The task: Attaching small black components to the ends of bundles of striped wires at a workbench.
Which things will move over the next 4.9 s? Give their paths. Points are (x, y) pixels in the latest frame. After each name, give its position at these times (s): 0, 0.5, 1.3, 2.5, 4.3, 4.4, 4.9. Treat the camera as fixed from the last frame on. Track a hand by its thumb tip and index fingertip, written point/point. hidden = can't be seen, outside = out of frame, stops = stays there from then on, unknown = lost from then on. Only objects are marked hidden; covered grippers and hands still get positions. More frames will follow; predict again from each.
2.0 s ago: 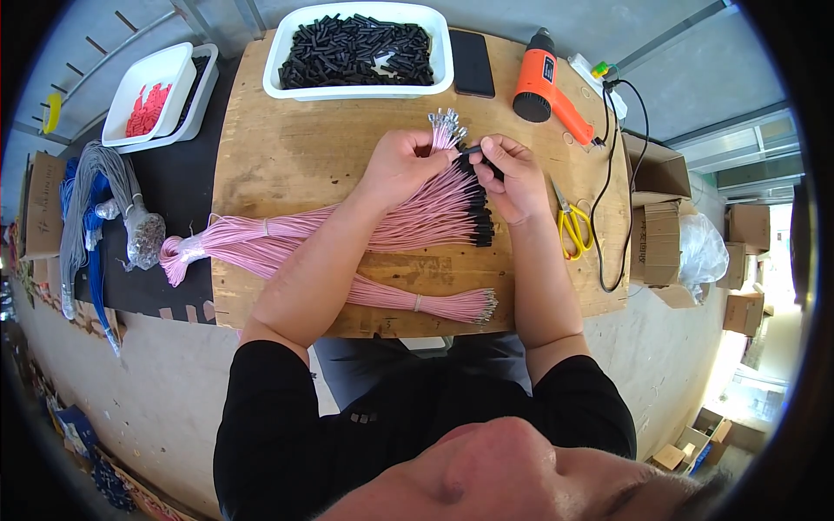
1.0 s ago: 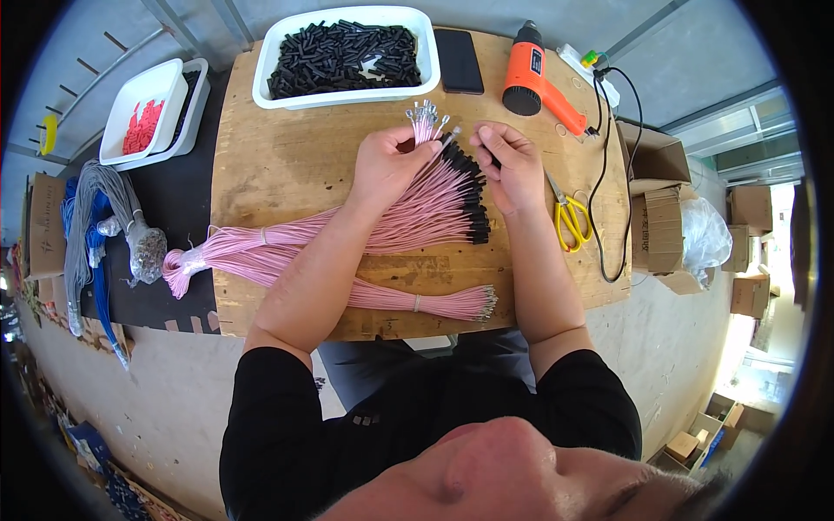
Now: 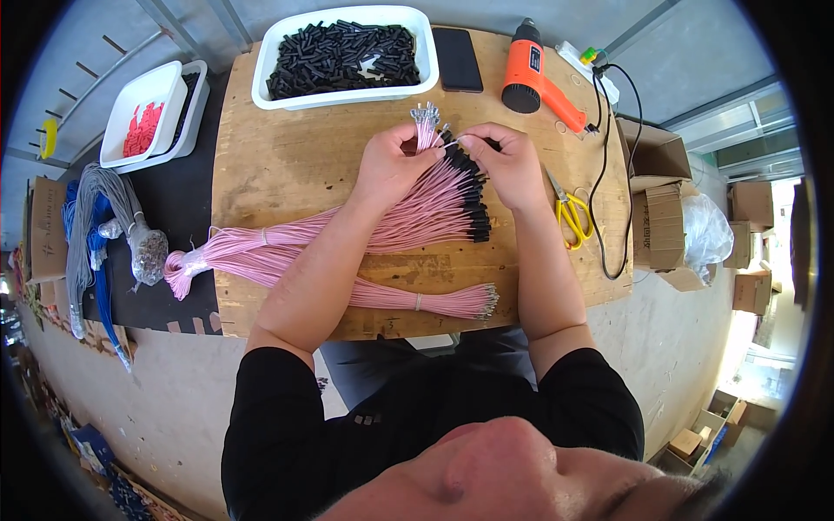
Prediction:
handful of small black sleeves: (493, 143) (510, 148) (495, 154) (501, 146) (485, 164) (485, 163) (494, 155)
right hand: (466, 139)/(463, 138) (509, 122)/(492, 113) (491, 126)/(479, 123) (473, 139)/(468, 131) (477, 136)/(465, 141) (480, 133)/(468, 138) (476, 134)/(468, 133)

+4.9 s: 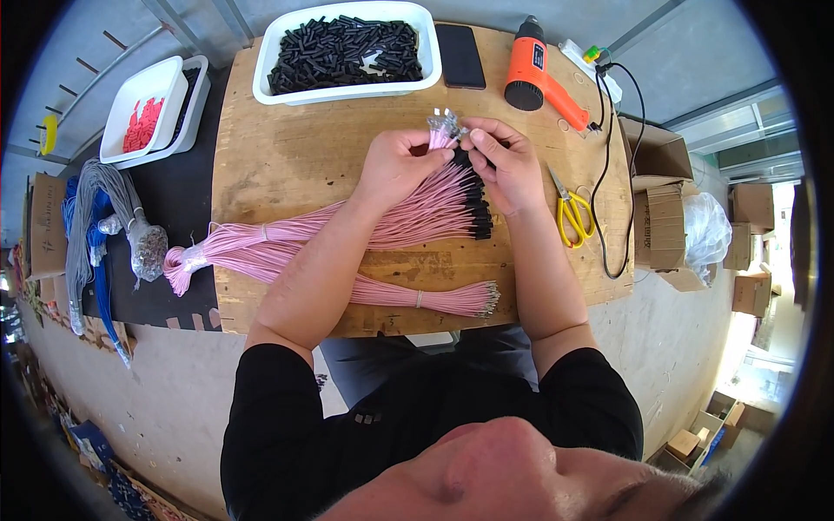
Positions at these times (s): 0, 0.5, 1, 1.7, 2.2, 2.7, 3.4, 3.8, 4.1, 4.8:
handful of small black sleeves: (496, 152) (520, 144) (513, 142) (505, 146) (505, 146) (501, 152) (499, 141) (503, 142) (503, 142) (494, 157)
right hand: (479, 131)/(470, 130) (521, 119)/(504, 109) (510, 122)/(502, 112) (503, 122)/(489, 115) (503, 124)/(488, 115) (494, 128)/(484, 122) (475, 143)/(473, 131) (478, 138)/(473, 127) (476, 139)/(471, 130) (489, 128)/(473, 133)

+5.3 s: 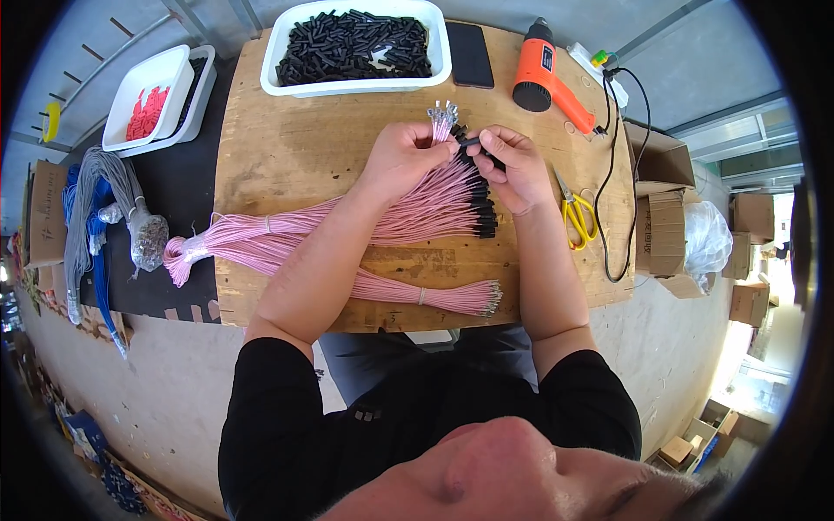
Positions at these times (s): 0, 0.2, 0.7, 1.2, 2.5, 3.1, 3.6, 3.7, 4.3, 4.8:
handful of small black sleeves: (495, 160) (497, 160) (507, 153) (505, 143) (504, 142) (517, 144) (502, 154) (500, 156) (508, 139) (509, 140)
left hand: (451, 150)/(452, 149) (452, 150)/(452, 148) (446, 139)/(447, 130) (455, 147)/(461, 144) (452, 142)/(453, 143) (451, 140)/(452, 140) (450, 140)/(450, 140) (450, 140)/(451, 139) (451, 145)/(452, 143) (452, 146)/(450, 148)
right hand: (486, 132)/(473, 136) (489, 133)/(473, 135) (498, 124)/(488, 119) (477, 137)/(473, 125) (486, 138)/(483, 128) (519, 119)/(507, 114) (494, 129)/(483, 120) (490, 130)/(482, 122) (486, 135)/(482, 125) (483, 136)/(480, 127)

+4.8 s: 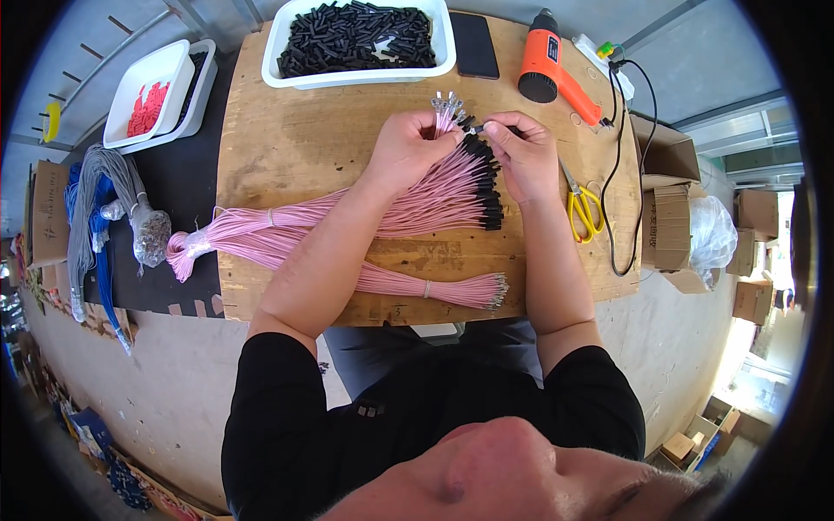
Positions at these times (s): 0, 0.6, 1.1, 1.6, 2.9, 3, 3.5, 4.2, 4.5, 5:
handful of small black sleeves: (515, 132) (514, 132) (509, 145) (502, 151) (534, 141) (531, 137) (530, 129) (512, 132) stops
right hand: (489, 127)/(486, 118) (487, 127)/(486, 121) (505, 116)/(492, 122) (496, 120)/(485, 126) (532, 113)/(520, 99) (533, 114)/(521, 101) (535, 108)/(522, 103) (491, 128)/(487, 118) stops

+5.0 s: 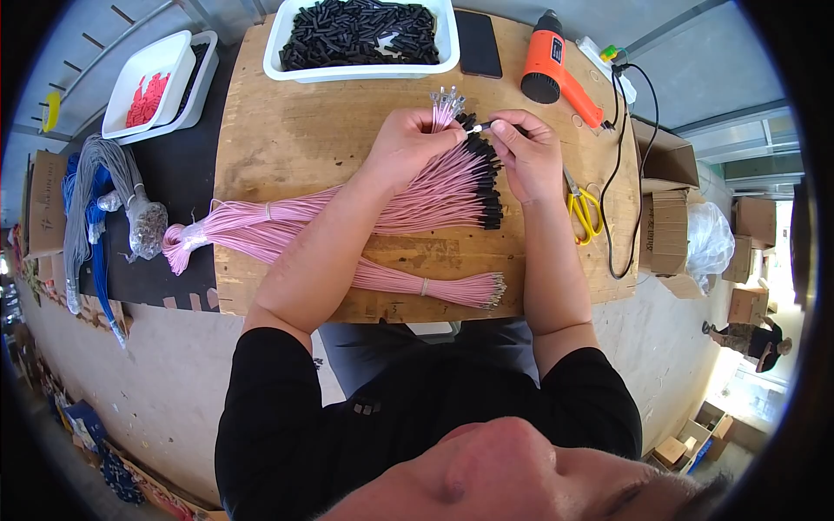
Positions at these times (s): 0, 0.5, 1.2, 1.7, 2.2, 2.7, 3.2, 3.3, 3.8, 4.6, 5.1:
handful of small black sleeves: (520, 130) (520, 130) (507, 147) (509, 147) (517, 129) (511, 131) (527, 134) (523, 138) (511, 130) (518, 131) (512, 146)
right hand: (496, 124)/(492, 116) (495, 125)/(493, 118) (501, 119)/(488, 122) (503, 119)/(488, 120) (497, 121)/(490, 110) (495, 125)/(487, 115) (527, 111)/(513, 99) (522, 112)/(508, 101) (491, 129)/(490, 116) (493, 126)/(489, 117) (503, 118)/(496, 114)

